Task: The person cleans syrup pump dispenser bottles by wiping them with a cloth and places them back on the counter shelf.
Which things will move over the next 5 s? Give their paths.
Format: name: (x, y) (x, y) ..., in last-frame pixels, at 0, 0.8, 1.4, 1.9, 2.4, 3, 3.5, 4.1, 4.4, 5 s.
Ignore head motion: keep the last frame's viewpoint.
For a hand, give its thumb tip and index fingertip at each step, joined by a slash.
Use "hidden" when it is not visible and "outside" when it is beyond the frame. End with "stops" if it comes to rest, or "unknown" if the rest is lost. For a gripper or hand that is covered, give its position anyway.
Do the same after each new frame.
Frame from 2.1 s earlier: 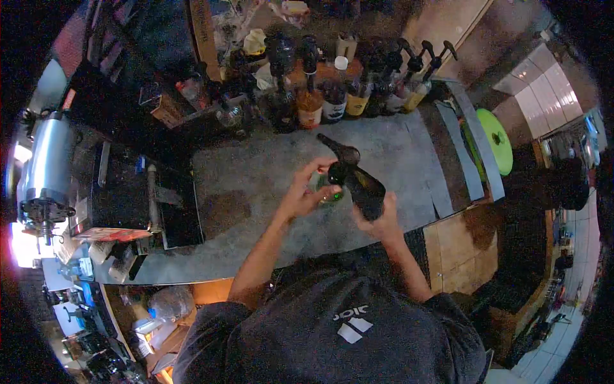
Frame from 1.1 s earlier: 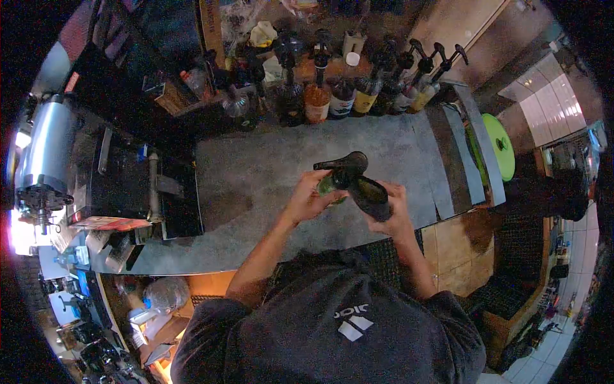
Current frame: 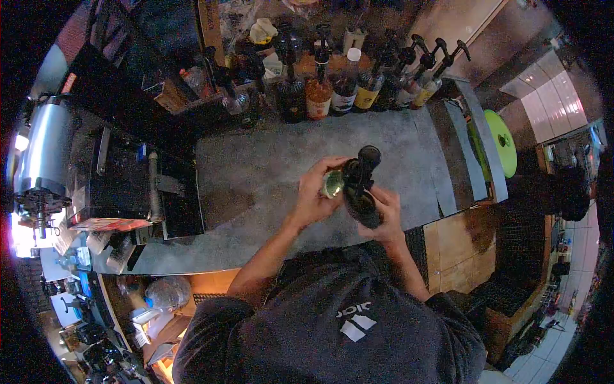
green syrup bottle with black pump: (337, 181) (343, 183) (341, 183) (345, 183) (344, 183) (347, 187) (347, 184) (348, 188) stops
black flexible cup: (362, 205) (379, 206) (371, 207) (367, 206) (364, 206) (365, 207) (372, 203) (364, 208) stops
left hand: (348, 188)/(344, 158) (352, 192)/(355, 159) (353, 191)/(351, 164) (349, 189)/(356, 154) (347, 191)/(350, 163) (345, 217)/(347, 180) (337, 163)/(354, 145) (340, 207)/(348, 169) (328, 208)/(340, 175) (332, 182)/(356, 163)
right hand: (356, 221)/(362, 191) (368, 212)/(380, 194) (360, 222)/(369, 189) (352, 227)/(365, 182) (356, 222)/(364, 183) (355, 224)/(364, 184) (360, 218)/(370, 180) (351, 224)/(363, 184) stops

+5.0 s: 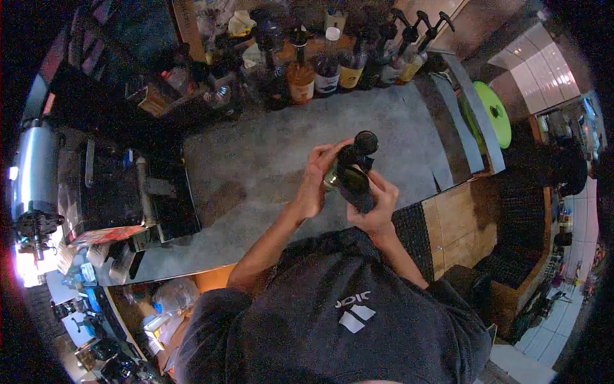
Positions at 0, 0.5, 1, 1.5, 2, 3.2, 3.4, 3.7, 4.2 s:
green syrup bottle with black pump: (337, 172) (341, 169) (353, 165) (344, 170) (321, 178) (205, 148) (202, 135) (198, 119) (202, 116)
black flexible cup: (356, 188) (361, 186) (381, 182) (373, 182) (368, 172) (371, 161) stops
left hand: (319, 163)/(344, 142) (308, 178)/(334, 153) (335, 144)/(364, 130) (331, 181)/(333, 141) (333, 194)/(311, 162) (217, 149)/(184, 145) (208, 133)/(181, 129) (204, 115)/(177, 112) (215, 131)/(198, 129)
right hand: (346, 203)/(353, 164) (351, 201)/(360, 168) (369, 195)/(383, 166) (364, 190)/(370, 162) (355, 179)/(366, 165) (365, 174)/(371, 167) stops

